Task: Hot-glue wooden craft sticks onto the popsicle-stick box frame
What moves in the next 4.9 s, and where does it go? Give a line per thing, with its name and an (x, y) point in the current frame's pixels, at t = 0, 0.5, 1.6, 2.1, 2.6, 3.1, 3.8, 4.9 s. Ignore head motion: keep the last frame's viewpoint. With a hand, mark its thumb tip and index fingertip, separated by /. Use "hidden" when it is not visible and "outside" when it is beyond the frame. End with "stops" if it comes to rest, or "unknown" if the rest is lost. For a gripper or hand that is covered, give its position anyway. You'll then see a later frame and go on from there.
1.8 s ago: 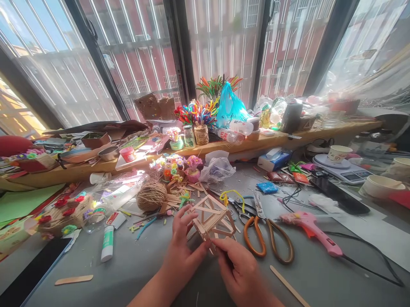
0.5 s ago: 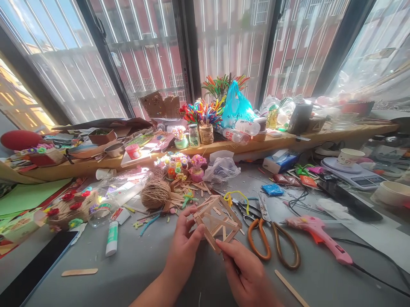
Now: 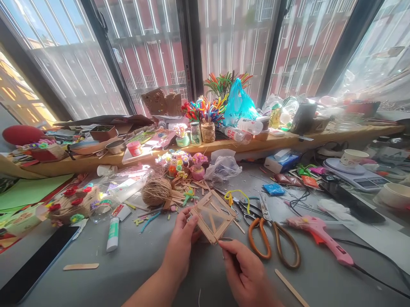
popsicle-stick box frame: (213, 217) (213, 218) (219, 222) (214, 216) (210, 215) (212, 214) (212, 214) (216, 228)
left hand: (198, 214)/(197, 210) (197, 210)/(200, 211) (207, 220)/(202, 207) (202, 214)/(203, 211) (195, 213)/(199, 209) (204, 225)/(202, 209) (210, 236)/(204, 218) (214, 253)/(206, 220)
right hand: (226, 254)/(217, 247) (224, 254)/(214, 249) (228, 257)/(216, 239) (227, 255)/(216, 238) (225, 255)/(213, 243) (223, 252)/(211, 238) (222, 255)/(212, 241) (230, 253)/(227, 235)

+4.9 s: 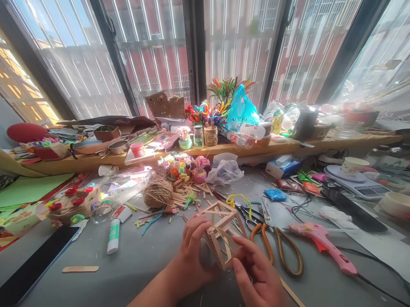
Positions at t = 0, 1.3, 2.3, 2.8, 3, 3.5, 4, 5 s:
pink hot glue gun: (318, 236) (318, 236) (337, 238) (246, 214) (235, 213) (232, 212) (232, 212) (268, 247)
strand of jute twine: (227, 250) (241, 286) (211, 256) (220, 266) (217, 263) (217, 264) (217, 264) (224, 280)
left hand: (217, 258)/(210, 224) (208, 233)/(219, 220) (197, 227)/(197, 217) (223, 270)/(206, 216) (223, 271)/(205, 214) (224, 273)/(205, 213) (224, 273)/(205, 211) (223, 268)/(203, 212)
right hand: (234, 257)/(231, 239) (288, 248)/(283, 233) (325, 248)/(322, 243) (236, 222)/(231, 214) (229, 223)/(219, 213) (226, 223)/(217, 216) (227, 223)/(215, 213) (259, 262)/(244, 249)

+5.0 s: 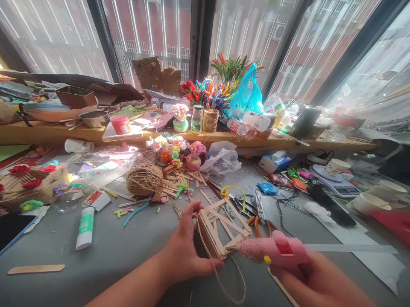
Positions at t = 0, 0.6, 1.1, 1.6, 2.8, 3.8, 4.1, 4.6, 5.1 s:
popsicle-stick box frame: (222, 229) (222, 229) (221, 228) (222, 228) (224, 221) (226, 221) (226, 221) (218, 232) (221, 228)
pink hot glue gun: (279, 252) (281, 253) (282, 256) (281, 256) (307, 238) (317, 239) stops
strand of jute twine: (220, 281) (220, 282) (220, 282) (219, 280) (221, 265) (210, 251) (208, 246) (212, 221) (211, 216)
left hand: (218, 266)/(198, 205) (218, 265)/(198, 204) (219, 264)/(198, 204) (219, 264)/(197, 203) (213, 249)/(200, 203) (206, 235)/(197, 210) (201, 230)/(198, 211) (209, 240)/(224, 204) (216, 252)/(219, 196)
right hand: (263, 265)/(244, 248) (267, 265)/(245, 247) (270, 270)/(246, 254) (268, 269)/(246, 253) (297, 248)/(292, 245) (213, 275)/(207, 256) (219, 254)/(209, 256) (219, 213)/(209, 219) (217, 214)/(215, 224)

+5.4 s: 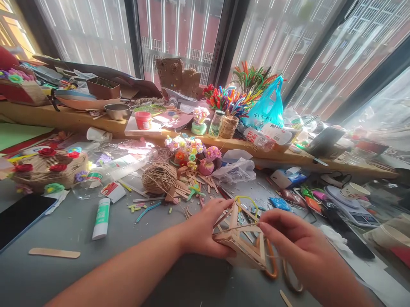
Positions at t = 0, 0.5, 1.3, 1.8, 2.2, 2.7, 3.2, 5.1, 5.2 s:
popsicle-stick box frame: (240, 236) (239, 237) (237, 229) (238, 222) (240, 224) (239, 223) (236, 221) (237, 230) (235, 225)
strand of jute twine: (246, 226) (249, 234) (253, 240) (260, 240) (268, 245) (265, 244) (262, 246) (241, 246) (240, 242)
left hand: (230, 265)/(235, 202) (237, 271)/(237, 200) (232, 262)/(232, 198) (229, 251)/(224, 190) (229, 252)/(227, 194) (229, 250)/(223, 193) (226, 247)/(222, 193) (231, 261)/(232, 196) (235, 256)/(230, 194)
right hand: (258, 223)/(255, 229) (268, 235)/(265, 243) (271, 242)/(270, 256) (278, 239)/(275, 250) (277, 243)/(277, 254) (276, 244)/(274, 253) (269, 247)/(268, 255) (239, 249)/(244, 246) (239, 242)/(241, 242)

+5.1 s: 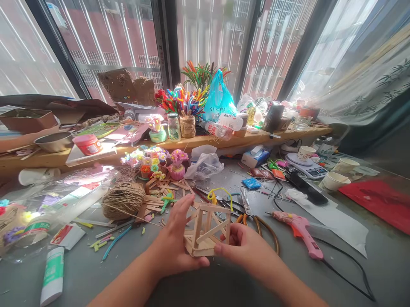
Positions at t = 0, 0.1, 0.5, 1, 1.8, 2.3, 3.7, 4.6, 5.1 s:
popsicle-stick box frame: (208, 229) (204, 226) (204, 227) (203, 230) (203, 230) (199, 232) (209, 229) (211, 226) (209, 225)
pink hot glue gun: (299, 227) (299, 227) (299, 227) (299, 227) (299, 227) (299, 227) (299, 227) (297, 225) (310, 228)
strand of jute twine: (215, 244) (213, 240) (217, 243) (215, 261) (212, 262) (214, 262) (216, 255) (227, 253) (227, 253)
left hand: (207, 263)/(194, 199) (207, 257)/(193, 197) (201, 241)/(196, 201) (188, 232)/(197, 199) (177, 201)/(179, 199) (199, 259)/(203, 206) (215, 253)/(216, 208) (206, 224)/(212, 228) (209, 235)/(215, 232)
right hand: (212, 248)/(219, 242) (210, 241)/(215, 239) (218, 237)/(225, 249) (221, 237)/(227, 251) (221, 237)/(226, 251) (222, 243)/(223, 252) (229, 244)/(215, 239) (293, 233)/(302, 232) (307, 242)/(302, 226)

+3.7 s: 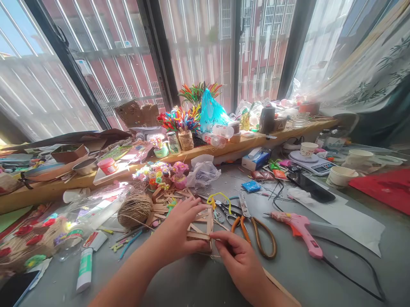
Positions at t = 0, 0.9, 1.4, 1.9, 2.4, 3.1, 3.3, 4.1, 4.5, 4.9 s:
pink hot glue gun: (297, 226) (300, 226) (307, 226) (254, 237) (246, 236) (247, 237) (248, 236) (249, 236) stops
strand of jute twine: (213, 254) (223, 252) stops
left hand: (207, 250)/(208, 210) (195, 223)/(200, 226) (200, 233)/(204, 230) stops
right hand: (216, 240)/(207, 238) (295, 233)/(307, 233) (302, 240)/(301, 225) (242, 249)/(232, 235) (235, 243)/(223, 232) (239, 243)/(221, 234) (240, 243)/(222, 234) (241, 244)/(225, 234) (241, 246)/(225, 236) (245, 247)/(226, 237)

